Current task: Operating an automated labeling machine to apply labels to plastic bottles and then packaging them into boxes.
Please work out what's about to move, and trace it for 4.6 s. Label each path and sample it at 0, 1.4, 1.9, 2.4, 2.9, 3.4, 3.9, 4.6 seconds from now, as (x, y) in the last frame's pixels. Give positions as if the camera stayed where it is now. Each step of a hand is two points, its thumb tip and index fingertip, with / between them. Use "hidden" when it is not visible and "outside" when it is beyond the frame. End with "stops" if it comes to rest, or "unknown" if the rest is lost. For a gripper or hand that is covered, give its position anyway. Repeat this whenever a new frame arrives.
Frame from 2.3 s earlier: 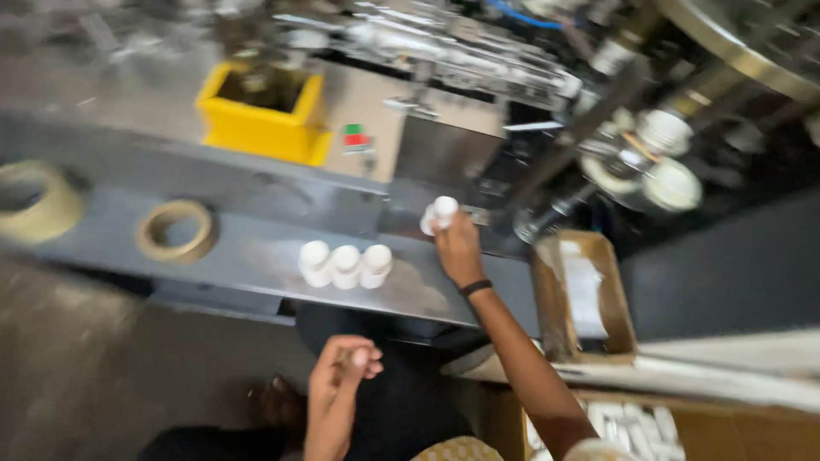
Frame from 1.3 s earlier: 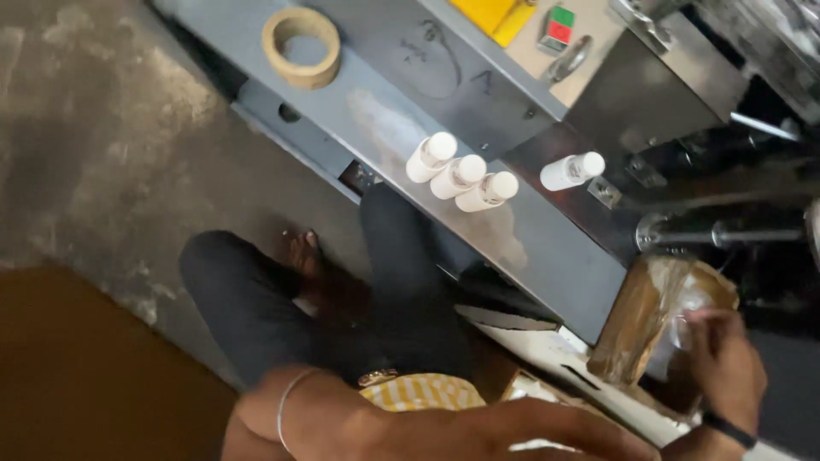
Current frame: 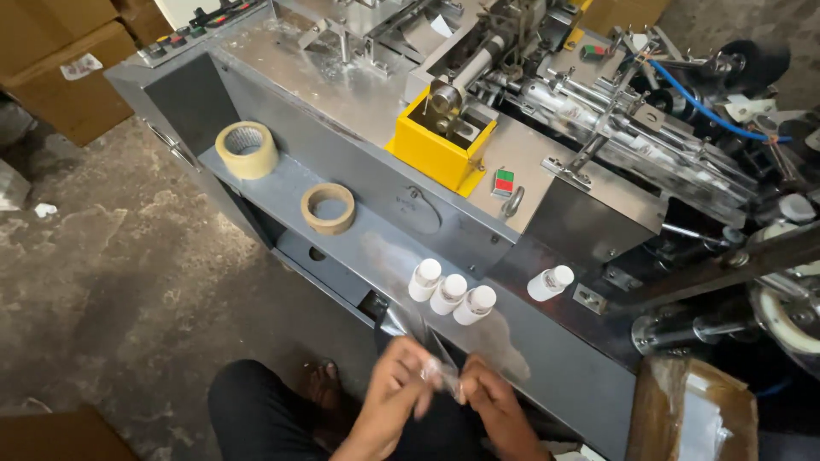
stack of white paper cups: (474, 305) (438, 414) (320, 345) hidden hidden hidden hidden hidden
stack of white paper cups: (448, 293) (448, 293) (448, 293) (448, 293) (448, 293) (448, 293) (448, 293) (490, 402)
clear plastic sleeve: (433, 362) (439, 409) (323, 345) hidden hidden hidden hidden hidden
clear plastic sleeve: hidden hidden (704, 427) (630, 413) (473, 386) (475, 365) (435, 374) (485, 400)
left hand: (423, 365)/(422, 365) (452, 392)/(456, 370) (382, 438)/(396, 425) (548, 435)/(549, 405) (468, 371)/(468, 380) (465, 389)/(455, 394) (444, 395)/(445, 388) (441, 386)/(435, 372)
right hand: (457, 391)/(458, 403) (470, 365)/(471, 356) (703, 436)/(715, 423) (635, 414)/(642, 408) (495, 386)/(502, 383) (470, 413)/(474, 408) (452, 401)/(464, 405) (406, 437)/(418, 423)

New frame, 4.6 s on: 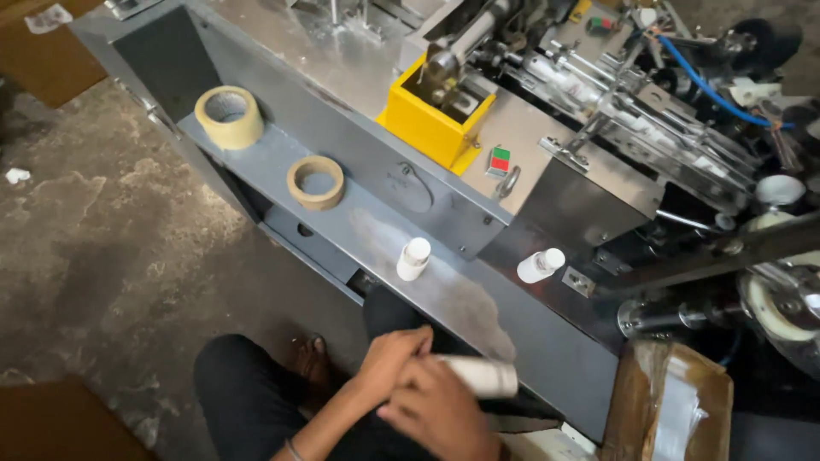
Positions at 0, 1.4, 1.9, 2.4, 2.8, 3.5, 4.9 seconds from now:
stack of white paper cups: (541, 265) (541, 265) (541, 265) (541, 265) (541, 265) (442, 335) (464, 276)
stack of white paper cups: hidden hidden (483, 292) (436, 328) (433, 335) (423, 374) (411, 320)
left hand: (426, 361)/(421, 346) (423, 357)/(420, 354) (426, 369)/(422, 368) (438, 312)/(410, 289) (429, 311)/(422, 298) (447, 333)/(446, 318) (412, 326)/(405, 314)

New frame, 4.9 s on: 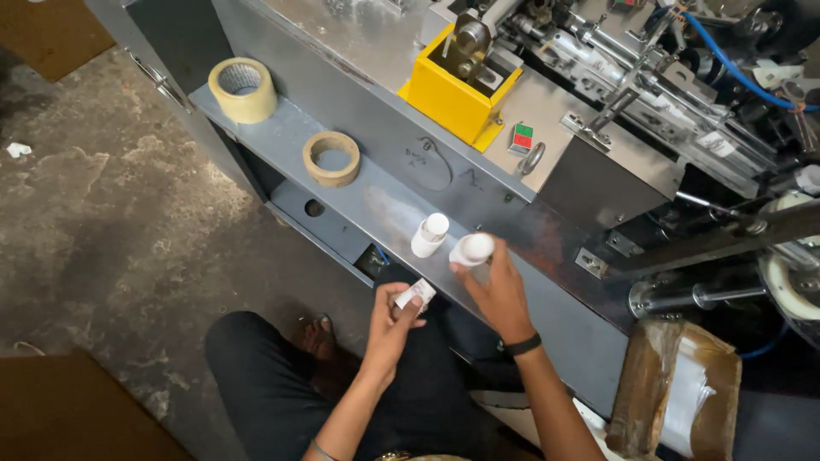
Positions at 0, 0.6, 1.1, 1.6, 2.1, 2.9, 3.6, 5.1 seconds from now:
stack of white paper cups: (471, 251) (450, 244) (450, 244) (450, 244) (450, 244) (450, 244) (450, 244) (380, 308)
stack of white paper cups: (415, 296) (443, 295) (444, 305) (526, 256) stops
clear plastic sleeve: hidden hidden hidden hidden (676, 359) (444, 332) (433, 331) (385, 308)
left hand: (418, 300)/(410, 288) (416, 289)/(428, 291) (419, 291)/(435, 284) (482, 355)/(482, 352) (497, 368)/(496, 356) (441, 320)/(432, 325) (433, 329)/(427, 333) (360, 287)/(364, 279)
right hand: (452, 268)/(473, 242) (446, 299)/(466, 271) (448, 305)/(459, 274) (659, 308)/(659, 294) (674, 354)/(682, 351) (456, 328)/(474, 325) (443, 345)/(442, 342) (609, 309)/(622, 303)

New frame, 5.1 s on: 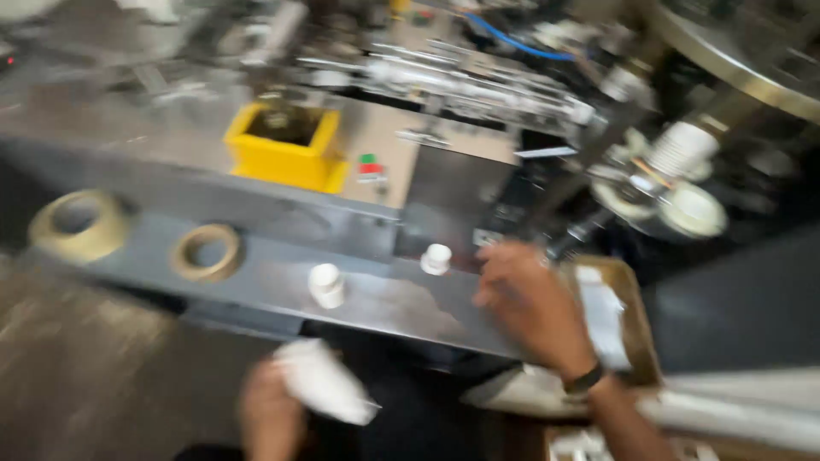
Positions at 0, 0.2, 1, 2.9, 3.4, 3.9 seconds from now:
stack of white paper cups: (324, 382) (276, 397) hidden hidden hidden hidden
stack of white paper cups: (436, 259) (436, 259) (436, 259) (369, 296) stops
clear plastic sleeve: (324, 382) (276, 397) hidden hidden hidden hidden
left hand: (289, 375)/(290, 364) (368, 386)/(366, 380) (355, 298)/(310, 275) unknown
right hand: (482, 297)/(491, 285) (734, 183)/(775, 168) (581, 155)/(634, 71) (373, 318)/(380, 273) stops

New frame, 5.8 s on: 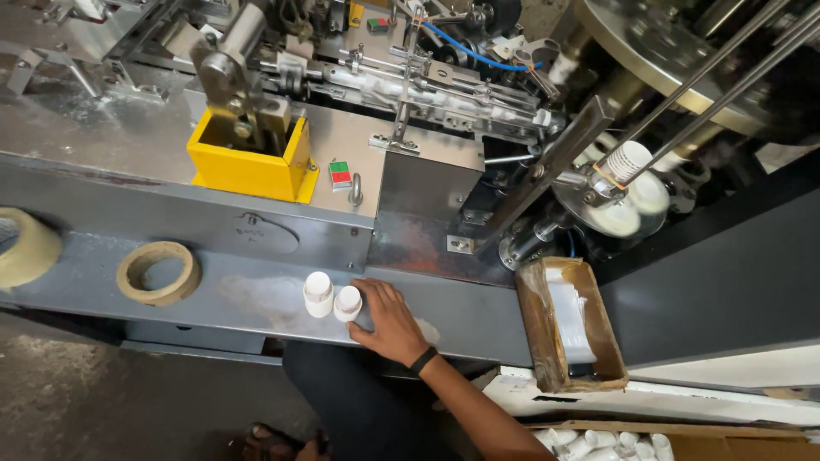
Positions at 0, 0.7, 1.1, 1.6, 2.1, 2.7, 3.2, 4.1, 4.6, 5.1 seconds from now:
stack of white paper cups: (347, 303) (347, 303) (347, 303) (347, 303) (347, 303) (347, 303) (334, 301) (324, 301) stops
short stack of white paper cups: (624, 164) (624, 164) (624, 164) (614, 155) (493, 214) (323, 297) (330, 292) stops
clear plastic sleeve: hidden hidden hidden hidden hidden hidden hidden (487, 319) (334, 373) (319, 389)
left hand: (329, 453)/(319, 424) (323, 440)/(312, 432) (325, 438)/(316, 430) (326, 434)/(315, 430) (322, 437)/(313, 430) (323, 441)/(313, 440) (324, 441)/(312, 440) (307, 402)/(302, 401) (326, 393)/(333, 388) (312, 388)/(307, 386)
right hand: (350, 326)/(357, 281) (332, 330)/(336, 285) (409, 265)/(436, 222) (619, 154)/(623, 154) (553, 189)/(553, 151) (318, 317)/(312, 271) (331, 330)/(331, 275) (494, 296)/(493, 290) (339, 354)/(348, 342) (336, 411)/(343, 411)

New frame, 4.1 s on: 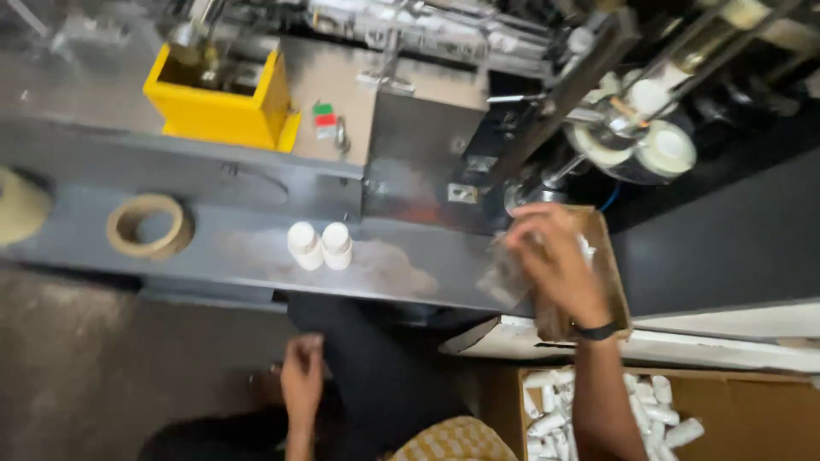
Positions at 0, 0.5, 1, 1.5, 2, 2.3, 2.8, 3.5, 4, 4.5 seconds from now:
stack of white paper cups: (337, 250) (337, 250) (337, 250) (337, 250) (378, 299) (382, 346) (200, 372) hidden hidden hidden
short stack of white paper cups: (336, 237) (336, 237) (336, 237) (336, 237) (363, 314) (367, 333) (150, 372) hidden hidden hidden
clear plastic sleeve: (505, 271) (346, 321) (331, 336) (340, 280) (379, 296) (382, 347) (204, 371) hidden hidden hidden
left hand: (321, 344)/(316, 342) (338, 339)/(346, 335) (324, 335)/(319, 333) (336, 310)/(330, 310) (355, 335)/(342, 321) (358, 337)/(366, 315) (115, 387)/(179, 352) (273, 338)/(271, 346) (289, 440)/(281, 436) unknown
right hand: (514, 248)/(514, 241) (350, 303)/(359, 291) (349, 358)/(356, 357) (345, 306)/(357, 291) (357, 376)/(361, 365) (352, 327)/(355, 317) (574, 250)/(563, 247) (659, 279)/(662, 246) (400, 290)/(361, 272) outside

